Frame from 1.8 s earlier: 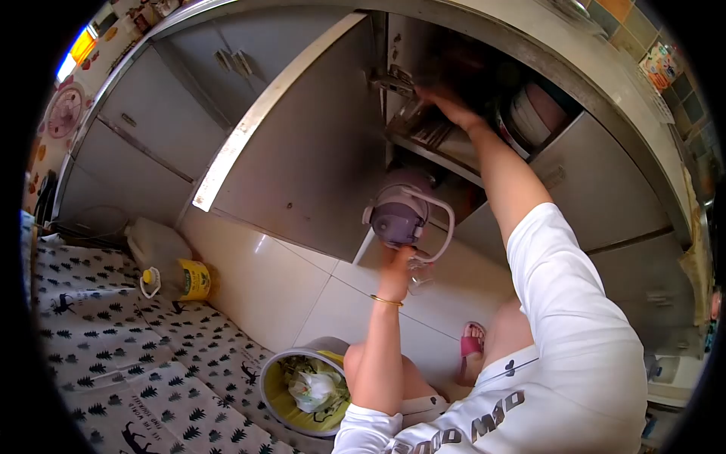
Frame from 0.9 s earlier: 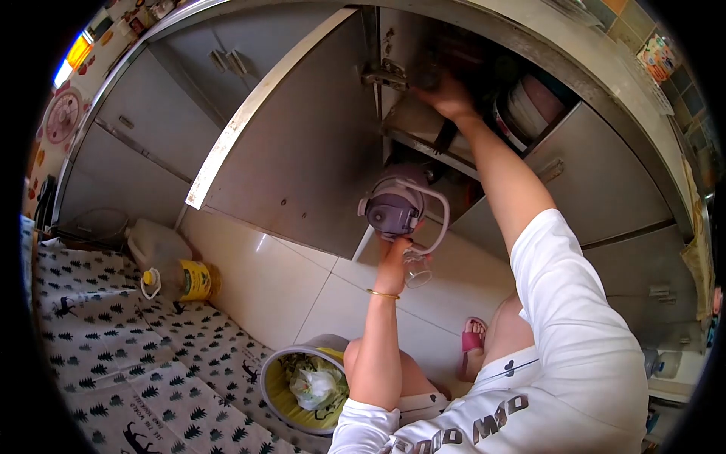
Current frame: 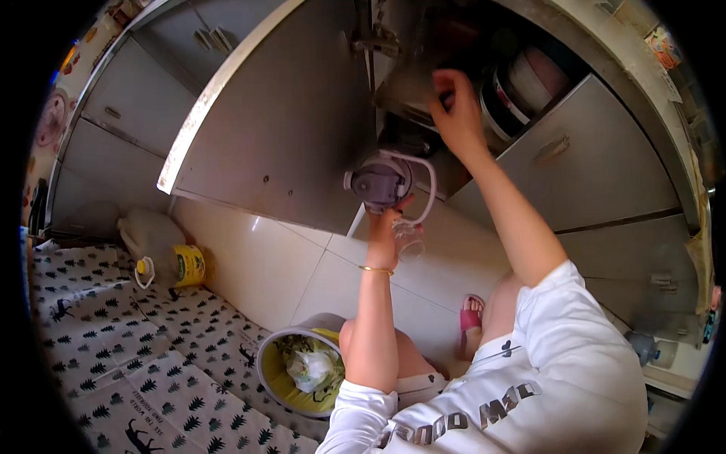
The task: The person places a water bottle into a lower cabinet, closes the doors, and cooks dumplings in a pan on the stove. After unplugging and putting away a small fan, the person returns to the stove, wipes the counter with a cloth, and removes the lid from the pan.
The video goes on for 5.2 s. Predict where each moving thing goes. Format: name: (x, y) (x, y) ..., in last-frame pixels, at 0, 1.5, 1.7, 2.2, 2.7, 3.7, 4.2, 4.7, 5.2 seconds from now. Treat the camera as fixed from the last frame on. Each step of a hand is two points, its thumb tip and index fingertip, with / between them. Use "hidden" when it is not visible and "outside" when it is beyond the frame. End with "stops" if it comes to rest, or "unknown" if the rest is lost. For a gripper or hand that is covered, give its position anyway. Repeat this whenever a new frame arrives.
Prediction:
purple water bottle: (383, 182) (409, 174) (405, 175) (395, 177) (396, 178) (400, 171) (461, 62) stops
clear plastic container: (415, 57) (448, 36) (446, 33) (437, 29) (433, 35) hidden hidden hidden hidden
left hand: (394, 210)/(402, 196) (402, 220)/(402, 191) (401, 219)/(401, 191) (397, 217)/(394, 189) (397, 219)/(391, 188) (397, 222)/(395, 185) (461, 82)/(445, 72) (456, 74)/(424, 56) (461, 86)/(423, 79)
right hand: (429, 101)/(439, 78) (457, 29)/(463, 31) (445, 25)/(463, 29) (443, 34)/(452, 29) (428, 49)/(438, 41) (414, 221)/(429, 148) (446, 99)/(492, 60) (440, 79)/(478, 48) (453, 135)/(467, 109)

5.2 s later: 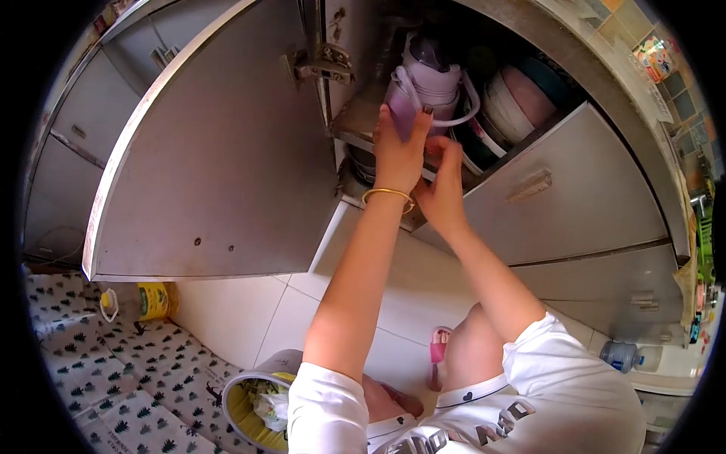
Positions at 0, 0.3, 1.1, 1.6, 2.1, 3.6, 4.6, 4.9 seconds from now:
grey cabinet door (left-hinged): (221, 153) (221, 153) (232, 154) (259, 161) (397, 175) (428, 112) (432, 113) (426, 110)
grey cabinet door (right-hinged): (567, 199) (567, 199) (567, 199) (567, 199) (567, 199) (596, 206) (589, 200) (590, 194)
left hand: (427, 116)/(385, 107) (423, 115)/(388, 106) (221, 247)/(219, 232) (262, 264)/(254, 244) (382, 290)/(382, 274) (472, 166)/(468, 164) (479, 159)/(476, 156) (481, 161)/(473, 153)
right hand: (416, 171)/(432, 142) (415, 160)/(427, 133) (338, 274)/(341, 238) (245, 340)/(260, 278) (419, 313)/(422, 281) (521, 148)/(550, 158) (531, 183)/(533, 205) (526, 182)/(530, 202)

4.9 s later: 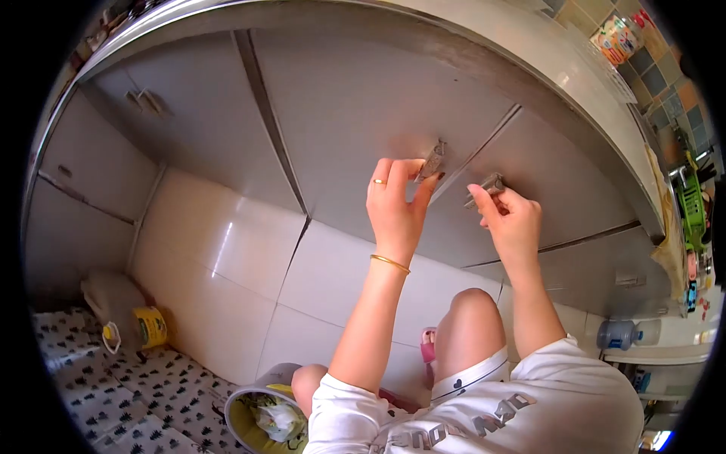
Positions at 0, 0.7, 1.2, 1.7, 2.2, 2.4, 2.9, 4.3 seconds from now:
grey cabinet door (left-hinged): (369, 136) (350, 152) (350, 152) (350, 152) (350, 152) (350, 152) hidden hidden
grey cabinet door (right-hinged): (544, 191) (544, 214) (544, 214) (544, 214) (544, 214) hidden hidden hidden
left hand: (430, 174)/(420, 168) (432, 194)/(411, 180) (444, 193)/(392, 156) (566, 360)/(533, 282) unknown
right hand: (475, 188)/(483, 205) (473, 224)/(493, 230) (623, 357)/(625, 340) unknown

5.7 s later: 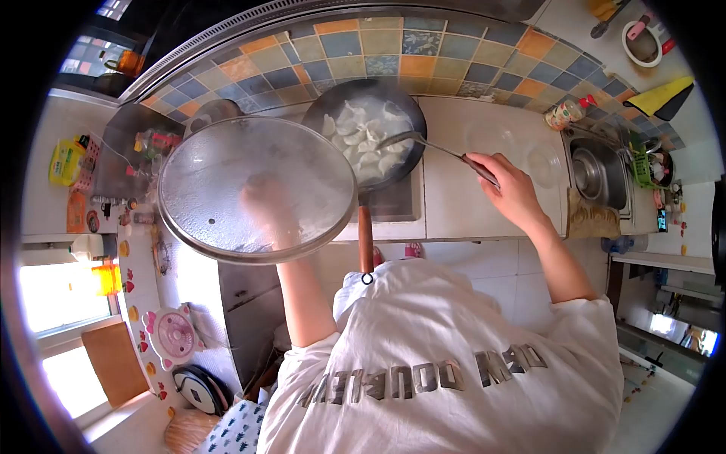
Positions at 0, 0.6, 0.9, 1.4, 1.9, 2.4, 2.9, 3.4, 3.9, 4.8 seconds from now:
glass pan lid: (258, 190) (256, 200) (253, 205) (252, 213) (248, 210) (247, 211) (247, 213) (249, 208) (251, 201) (246, 202)
metal skimmer with wooden handle: (431, 145) (411, 173) (398, 160) (377, 129) (393, 132) (391, 190) (383, 163) (378, 127) (391, 94) (385, 183)
left hand: (270, 177)/(268, 179) (266, 186)/(265, 188) (260, 190)/(265, 191) (238, 206)/(253, 200) (240, 196)/(254, 192) (231, 206)/(245, 196) (234, 205)/(248, 200) (233, 199)/(248, 196) (238, 195)/(255, 192) (231, 196)/(250, 193)
right hand: (486, 180)/(475, 156) (455, 208)/(445, 189) (434, 198)/(428, 179) (402, 157)/(398, 140) (438, 162)/(432, 141) (431, 229)/(424, 208) (408, 198)/(405, 179) (404, 157)/(402, 140) (434, 169)/(439, 142) (425, 219)/(425, 205)

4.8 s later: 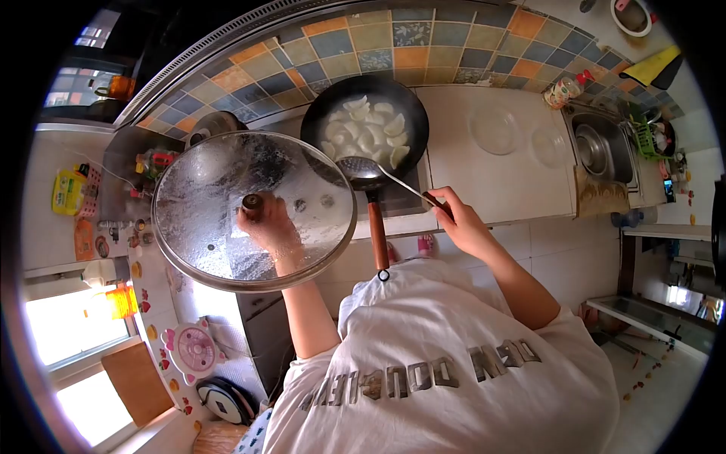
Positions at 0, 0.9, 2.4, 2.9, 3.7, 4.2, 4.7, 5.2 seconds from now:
glass pan lid: (254, 211) (258, 207) (304, 130) (355, 123) (362, 134) stops
metal skimmer with wooden handle: (392, 178) (398, 131) (493, 138) (501, 144) (502, 133) stops
clear glass plate: (495, 129) (495, 129) (495, 129) (495, 129) (495, 129) (495, 129) (495, 131) (477, 146)
left hand: (239, 206)/(257, 202) (243, 202)/(263, 200) (275, 142)/(282, 144) (348, 110)/(328, 108) (368, 118)/(349, 115) (371, 117)/(350, 112) (430, 211)/(427, 190) (455, 218)/(457, 197)
right hand: (436, 211)/(435, 196) (431, 161)/(433, 148) (502, 181)/(492, 178) (501, 172)/(494, 174) (469, 189)/(466, 188) (431, 171)/(431, 162) (499, 152)/(491, 157) (481, 168)/(475, 170)

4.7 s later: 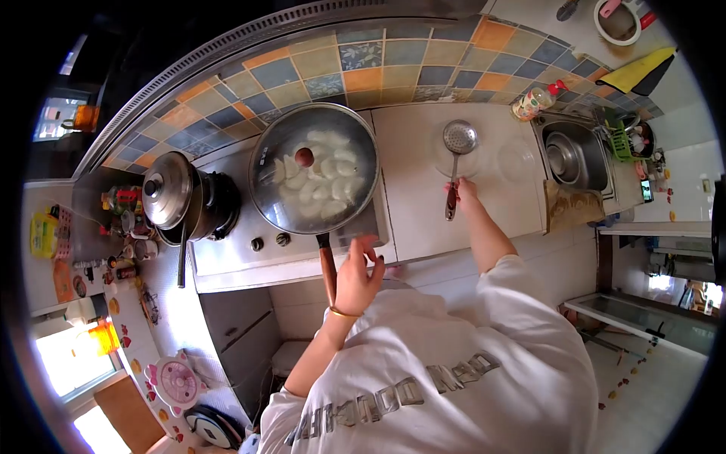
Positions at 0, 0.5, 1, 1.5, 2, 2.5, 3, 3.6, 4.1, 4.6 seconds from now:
clear glass plate: (457, 152) (436, 170) (430, 175) stops
small clear glass bowl: (517, 160) (517, 160) (517, 160) (510, 170) (485, 193) stops
left hand: (378, 262)/(373, 241) (406, 266)/(407, 244) (419, 265)/(419, 244) (410, 263)/(410, 243) (374, 265)/(370, 252) (273, 248)/(286, 248) (277, 236)/(290, 236) (279, 235)/(290, 235) (278, 243)/(290, 248) (259, 324)/(265, 320)
right hand: (462, 174)/(453, 180) (442, 193)/(436, 195) (497, 186)/(485, 191) (498, 185)/(491, 187) (468, 215)/(462, 223) (350, 274)/(351, 284) (314, 302)/(315, 310) (307, 305)/(307, 312) (305, 305)/(304, 310) (248, 334)/(251, 338)

